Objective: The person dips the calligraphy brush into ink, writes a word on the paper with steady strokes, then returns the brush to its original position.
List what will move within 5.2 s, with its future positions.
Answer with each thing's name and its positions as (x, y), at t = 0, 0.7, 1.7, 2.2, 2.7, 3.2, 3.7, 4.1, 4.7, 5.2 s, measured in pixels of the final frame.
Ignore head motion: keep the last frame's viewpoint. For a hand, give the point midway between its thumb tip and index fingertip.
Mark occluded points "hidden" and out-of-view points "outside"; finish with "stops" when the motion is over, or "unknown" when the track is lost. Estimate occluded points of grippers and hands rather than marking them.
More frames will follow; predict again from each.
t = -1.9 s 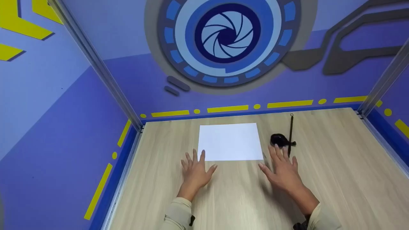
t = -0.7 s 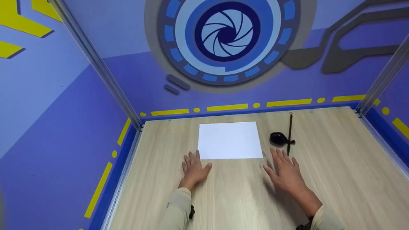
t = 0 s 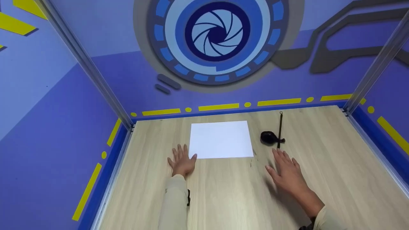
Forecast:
dark calligraphy brush: (280, 132) (280, 132) (280, 132) (279, 133) (278, 132) (278, 132) (282, 130) (289, 127) (293, 127) (298, 128)
right hand: (272, 160) (292, 146) (288, 136) (283, 134) (281, 137) (280, 136) (287, 134) (291, 131) (295, 131) (299, 132)

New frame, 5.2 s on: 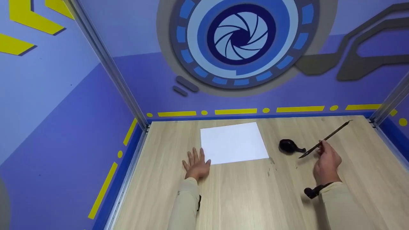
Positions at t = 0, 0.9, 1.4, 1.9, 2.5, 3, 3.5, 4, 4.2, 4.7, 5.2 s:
dark calligraphy brush: (325, 139) (325, 142) (331, 145) (327, 146) (320, 149) (321, 150) (314, 150) (311, 149) (319, 149) (318, 149) (320, 146)
right hand: (322, 142) (317, 146) (322, 147) (318, 147) (313, 149) (314, 150) (306, 149) (303, 150) (310, 148) stops

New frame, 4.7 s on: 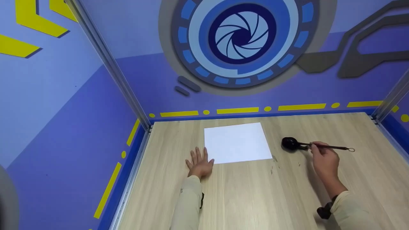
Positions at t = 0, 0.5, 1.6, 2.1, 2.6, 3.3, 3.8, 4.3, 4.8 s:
dark calligraphy brush: (320, 146) (322, 143) (331, 137) (332, 139) (329, 140) (337, 142) (335, 144) (324, 140) (300, 137)
right hand: (314, 146) (314, 144) (323, 139) (323, 140) (322, 141) (328, 143) (326, 144) (313, 141) (293, 138)

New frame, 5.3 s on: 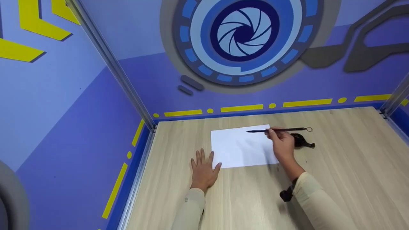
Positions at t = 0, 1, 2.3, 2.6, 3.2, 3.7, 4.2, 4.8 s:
dark calligraphy brush: (277, 130) (242, 134) (236, 137) (237, 137) (238, 137) (240, 137) (243, 135) (243, 133)
right hand: (271, 131) (238, 135) (233, 139) (233, 140) (234, 142) (238, 141) (241, 138) (240, 136)

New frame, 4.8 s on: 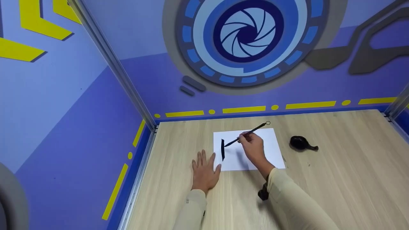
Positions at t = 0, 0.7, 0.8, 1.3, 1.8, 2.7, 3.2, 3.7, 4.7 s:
dark calligraphy brush: (245, 135) (246, 134) (246, 135) (240, 138) (237, 138) (240, 136) (243, 136) (245, 134) (247, 137)
right hand: (242, 138) (241, 138) (240, 138) (236, 140) (233, 141) (238, 143) (241, 140) stops

